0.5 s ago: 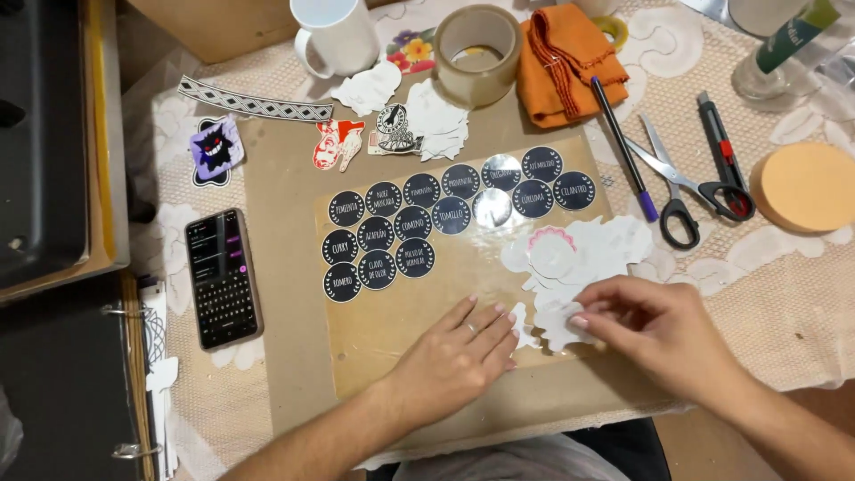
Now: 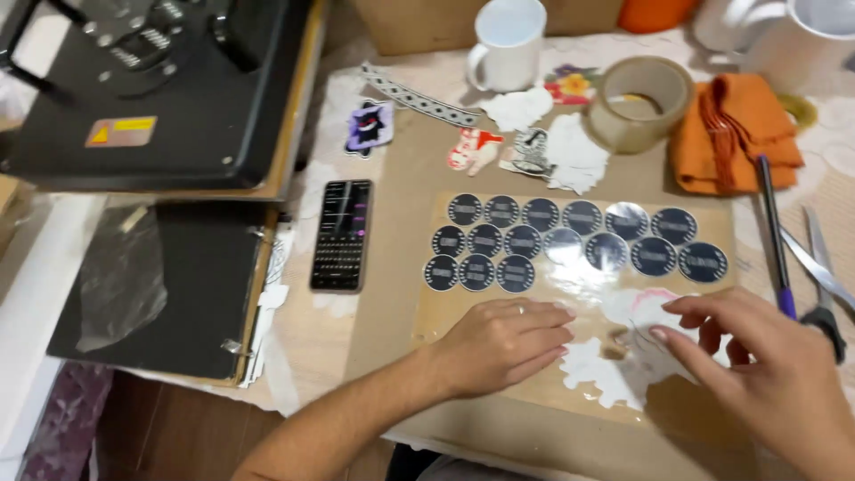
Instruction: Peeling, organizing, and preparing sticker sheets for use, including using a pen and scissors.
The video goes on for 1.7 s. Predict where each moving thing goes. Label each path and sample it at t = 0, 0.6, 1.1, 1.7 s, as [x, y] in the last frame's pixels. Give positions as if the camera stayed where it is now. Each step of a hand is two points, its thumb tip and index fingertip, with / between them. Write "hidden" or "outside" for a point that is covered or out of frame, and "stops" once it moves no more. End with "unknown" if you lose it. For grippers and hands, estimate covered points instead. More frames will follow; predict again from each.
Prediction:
left hand: [562, 349]/[570, 336] [503, 290]/[504, 287] [506, 292]/[504, 291] [516, 300]/[511, 304]
right hand: [664, 341]/[671, 318] [442, 217]/[432, 206] [389, 228]/[356, 234] [373, 243]/[359, 233]

